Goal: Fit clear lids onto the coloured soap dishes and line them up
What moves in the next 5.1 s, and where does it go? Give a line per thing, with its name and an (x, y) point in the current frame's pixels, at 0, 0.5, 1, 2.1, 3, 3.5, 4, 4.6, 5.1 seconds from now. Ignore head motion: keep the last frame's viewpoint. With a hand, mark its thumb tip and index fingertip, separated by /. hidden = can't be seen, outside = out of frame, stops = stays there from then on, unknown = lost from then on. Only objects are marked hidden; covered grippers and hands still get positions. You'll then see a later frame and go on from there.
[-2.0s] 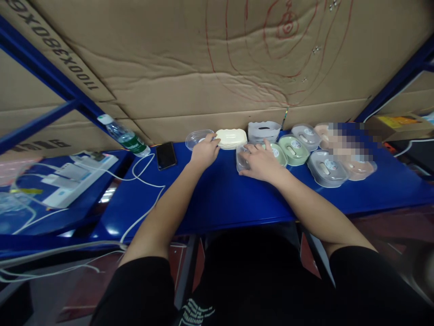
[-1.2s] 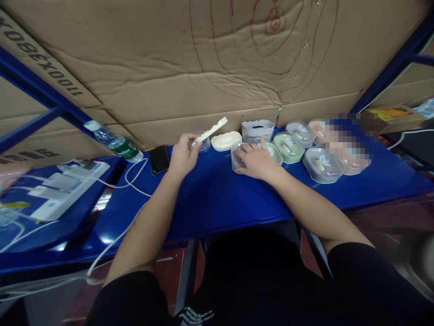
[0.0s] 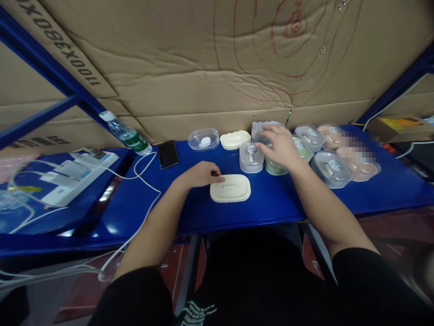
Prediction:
cream soap dish base: (231, 188) (236, 190) (239, 192) (239, 192) (239, 192) hidden hidden hidden hidden
grey slotted soap dish: (267, 128) (268, 128) (278, 112) (237, 172) (240, 184) (239, 185) (236, 182) (225, 183) (226, 183)
left hand: (224, 179)/(220, 180) (228, 180)/(221, 181) (231, 180)/(226, 174) (235, 192)/(238, 156) (233, 207)/(242, 170) (230, 207)/(241, 171) (229, 198)/(234, 170) (204, 152)/(205, 144) (204, 150)/(205, 148)
right hand: (256, 144)/(254, 135) (264, 141)/(264, 141) (265, 134)/(261, 123) (246, 158)/(242, 149) (250, 170)/(235, 168) (248, 173)/(236, 171) (238, 191)/(232, 175) (233, 199)/(224, 172) (233, 199)/(223, 171)

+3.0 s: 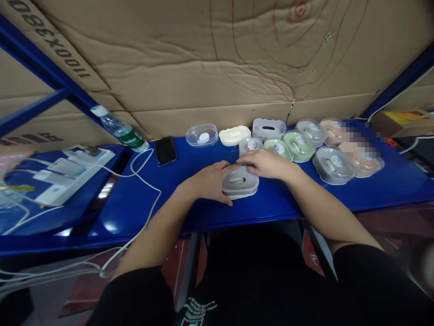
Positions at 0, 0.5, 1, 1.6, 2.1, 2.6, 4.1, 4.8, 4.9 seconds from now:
grey slotted soap dish: (240, 181) (238, 182) (235, 179) (225, 181) stops
clear lid with sticker: (202, 135) (202, 135) (202, 135) (202, 135) (203, 136) (209, 126) (225, 173) stops
left hand: (232, 204)/(241, 166) (230, 204)/(240, 168) (229, 196)/(234, 167) (202, 149)/(203, 141) (202, 147)/(203, 145) (219, 151)/(214, 153) (220, 191)/(229, 162) (216, 190)/(230, 163) (216, 190)/(230, 163)
right hand: (250, 167)/(235, 165) (247, 170)/(235, 168) (238, 188)/(232, 172) (232, 197)/(223, 169) (232, 196)/(223, 168) (230, 170)/(230, 134) (232, 189)/(222, 165) (235, 192)/(224, 166) (235, 192)/(223, 165)

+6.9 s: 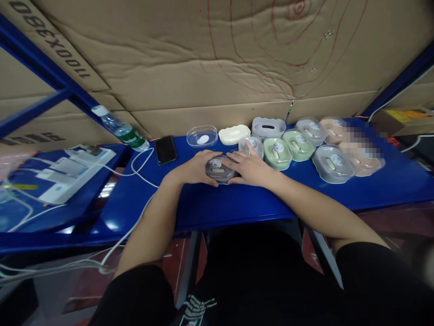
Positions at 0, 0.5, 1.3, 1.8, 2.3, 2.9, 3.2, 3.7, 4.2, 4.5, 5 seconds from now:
grey slotted soap dish: (221, 171) (221, 165) (229, 160) (237, 156) stops
clear lid with sticker: (220, 167) (221, 160) (228, 155) (236, 151) stops
cream soap dish base: (234, 135) (234, 135) (234, 135) (241, 131) (240, 131) (242, 129) (241, 129) (233, 123) (251, 192) stops
left hand: (218, 186)/(224, 153) (214, 173)/(213, 146) (212, 142)/(214, 137) (231, 140)/(231, 138) (233, 146)/(232, 135) (233, 136)/(235, 133) (232, 132)/(235, 131) (216, 125)/(215, 121) (244, 179)/(241, 179) (244, 183)/(240, 183) (245, 177)/(236, 171)
right hand: (227, 181)/(220, 160) (231, 179)/(225, 160) (233, 174)/(223, 156) (231, 178)/(220, 160) (231, 179)/(219, 159) (232, 180)/(219, 161) (232, 180)/(220, 161) (237, 153)/(233, 144) (263, 135)/(256, 133) (280, 119)/(275, 120) (281, 129)/(277, 128)

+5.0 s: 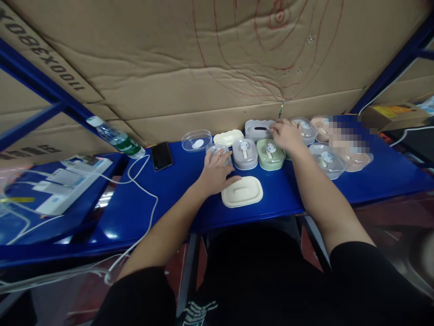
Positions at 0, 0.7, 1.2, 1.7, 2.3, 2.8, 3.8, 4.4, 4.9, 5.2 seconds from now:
grey slotted soap dish: (261, 129) (261, 127) (262, 112) (245, 162) (242, 184) (242, 189) (236, 192) (234, 188) stops
clear lid with sticker: (197, 140) (197, 140) (197, 140) (197, 140) (197, 140) (197, 140) (197, 140) (194, 141) (189, 122) (218, 137)
left hand: (240, 178)/(232, 173) (232, 170)/(230, 168) (232, 168)/(229, 155) (242, 182)/(239, 152) (236, 203)/(242, 167) (232, 212)/(242, 176) (194, 151)/(196, 146) (193, 148)/(190, 147) (189, 140)/(189, 137) (197, 148)/(199, 134)
right hand: (273, 130)/(269, 129) (272, 130)/(269, 131) (287, 107)/(273, 111) (237, 140)/(245, 147) (245, 173)/(251, 175) (245, 181)/(246, 180) (242, 182)/(246, 181) (241, 183)/(244, 181) (238, 178)/(243, 177) (232, 157)/(234, 152)

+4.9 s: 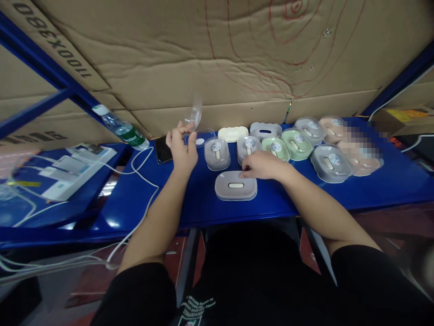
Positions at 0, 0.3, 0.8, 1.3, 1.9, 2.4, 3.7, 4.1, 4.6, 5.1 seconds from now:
grey slotted soap dish: (236, 186) (236, 186) (236, 186) (236, 186) (239, 185) (239, 185) (204, 179) (196, 172) (199, 158) (197, 157)
clear lid with sticker: (195, 115) (224, 132) (232, 164) (239, 182) (239, 180) (239, 181) (203, 174) (196, 167) (199, 153) (197, 152)
left hand: (193, 134)/(193, 131) (202, 142)/(204, 128) (235, 177)/(233, 151) (231, 203)/(243, 169) (230, 198)/(238, 169) (232, 200)/(240, 169) (199, 180)/(209, 164) (193, 166)/(196, 149) (190, 147)/(193, 144) (195, 144)/(193, 145)
right hand: (241, 176)/(246, 174) (236, 154)/(238, 149) (237, 158)/(238, 153) (244, 172)/(247, 171) (245, 171)/(245, 168) (247, 172)/(249, 172) (231, 187)/(216, 171) (229, 194)/(212, 176) (240, 140)/(235, 138) (252, 131)/(250, 129)

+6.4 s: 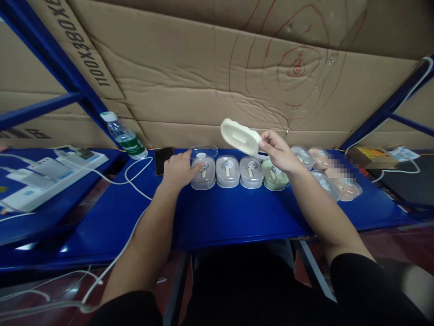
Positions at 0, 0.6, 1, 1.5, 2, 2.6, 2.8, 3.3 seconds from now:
cream soap dish base: (241, 137) (256, 181) (256, 205) stops
grey slotted soap dish: (265, 153) (265, 153) (265, 153) (261, 153) (265, 143) (250, 169) (249, 179) (250, 198)
left hand: (203, 162)/(190, 151) (247, 197)/(251, 166) (248, 228)/(260, 194) (254, 230)/(254, 196) (254, 219)/(255, 183) (249, 195)/(233, 150) (243, 206)/(241, 161) (241, 222)/(250, 183)
right hand: (257, 143)/(259, 144) (263, 171)/(261, 173) (265, 150)/(264, 155) (260, 158)/(259, 163) (264, 147)/(259, 146) (258, 184)/(258, 143) (260, 193)/(254, 161) (265, 213)/(248, 184)

